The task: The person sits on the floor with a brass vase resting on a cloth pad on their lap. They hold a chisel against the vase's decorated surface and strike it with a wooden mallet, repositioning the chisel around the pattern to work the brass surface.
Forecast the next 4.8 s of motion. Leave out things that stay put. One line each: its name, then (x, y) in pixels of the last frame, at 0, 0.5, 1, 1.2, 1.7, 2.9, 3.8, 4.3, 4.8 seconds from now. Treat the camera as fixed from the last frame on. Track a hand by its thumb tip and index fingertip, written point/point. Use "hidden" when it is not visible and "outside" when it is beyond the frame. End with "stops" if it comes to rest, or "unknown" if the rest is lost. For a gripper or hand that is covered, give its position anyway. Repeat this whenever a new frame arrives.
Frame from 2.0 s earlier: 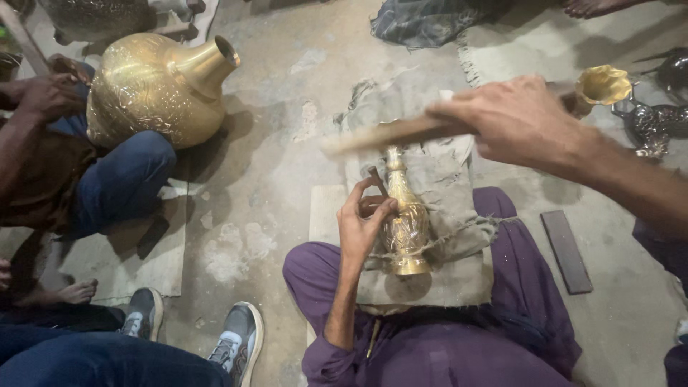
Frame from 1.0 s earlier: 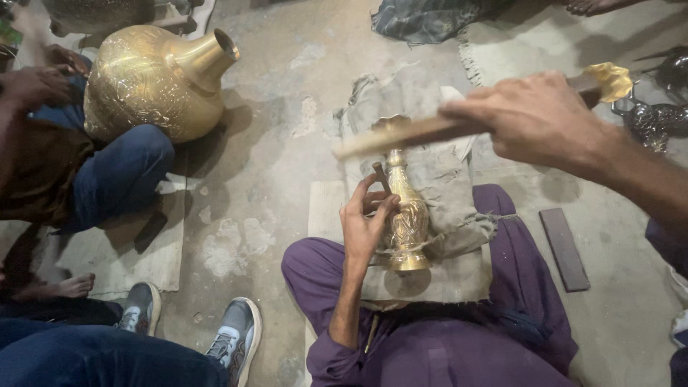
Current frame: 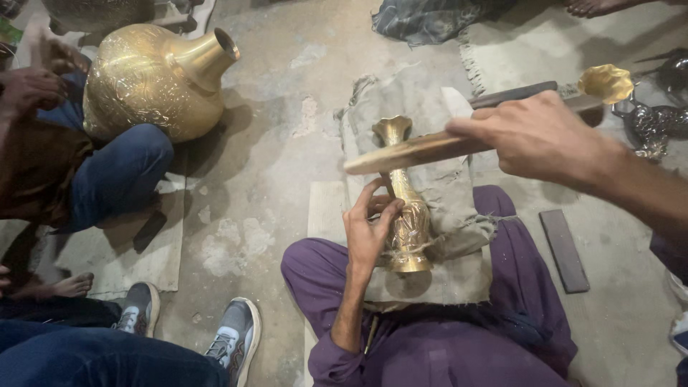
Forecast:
wooden mallet stick: (468, 138) (463, 132) (443, 113) (476, 141) (461, 146) (445, 134) (444, 123) (464, 146) (481, 162)
small metal chisel: (389, 188) (391, 191) (391, 192) (390, 192) (391, 195) (394, 198) (396, 199) stops
left hand: (399, 201)/(387, 178) (401, 203)/(387, 180) (401, 206)/(389, 182) (401, 206)/(387, 181) (400, 208)/(385, 182) (406, 209)/(389, 185) (405, 212)/(392, 189) (406, 213)/(394, 191) (408, 217)/(397, 191)
right hand: (504, 135)/(454, 129) (501, 154)/(460, 133) (488, 142)/(459, 98) (516, 140)/(467, 123) (482, 139)/(441, 129) (491, 140)/(452, 112) (492, 157)/(464, 107) (504, 143)/(466, 123) (515, 156)/(476, 151)

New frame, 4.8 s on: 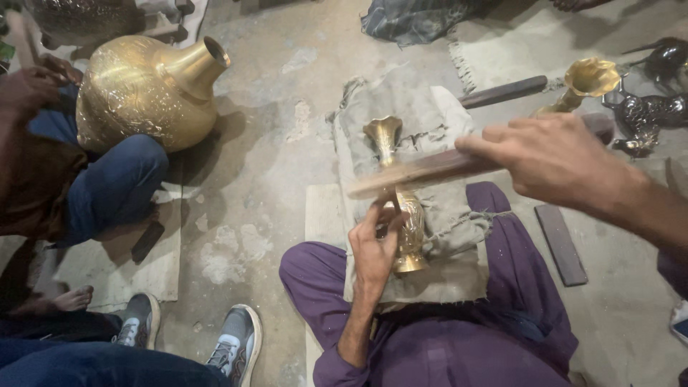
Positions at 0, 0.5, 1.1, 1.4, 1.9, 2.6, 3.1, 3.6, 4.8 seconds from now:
wooden mallet stick: (473, 159) (446, 129) (471, 168) (462, 180) (404, 254) (479, 215) (453, 164) (445, 160) (441, 159)
small metal chisel: (394, 202) (398, 205) (398, 206) (345, 224) (348, 225) (359, 218) (370, 212) stops
left hand: (403, 217)/(392, 191) (407, 218)/(390, 193) (406, 219)/(396, 200) (359, 226)/(342, 215) (368, 225)/(351, 217) (374, 225)/(354, 211) (384, 222)/(366, 202) stops
right hand: (506, 152)/(468, 148) (494, 165)/(471, 126) (511, 167)/(476, 151) (490, 218)/(480, 182) (440, 280)/(429, 241) (449, 256)/(454, 239) (466, 220)/(467, 173) (455, 166)/(406, 146) (457, 159)/(418, 138)

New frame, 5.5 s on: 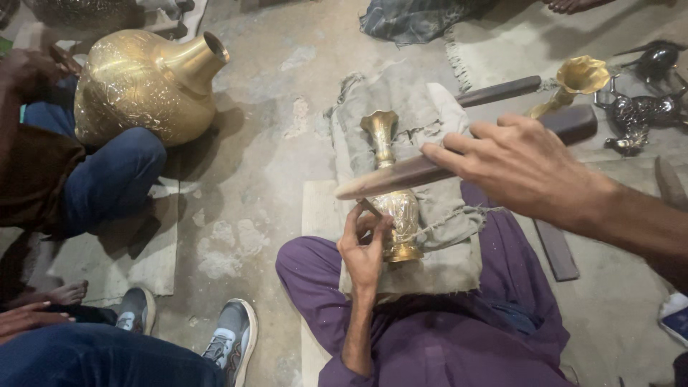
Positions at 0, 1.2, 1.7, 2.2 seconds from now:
wooden mallet stick: (464, 157) (477, 163) (484, 173) (490, 179)
small metal chisel: (371, 210) (381, 217) (386, 219) (390, 222)
left hand: (388, 219)/(368, 200) (393, 226)/(376, 206) (398, 227)/(382, 209) (400, 228)/(387, 210)
right hand: (462, 163)/(430, 141) (477, 172)/(443, 149) (487, 177)/(455, 153) (496, 183)/(463, 158)

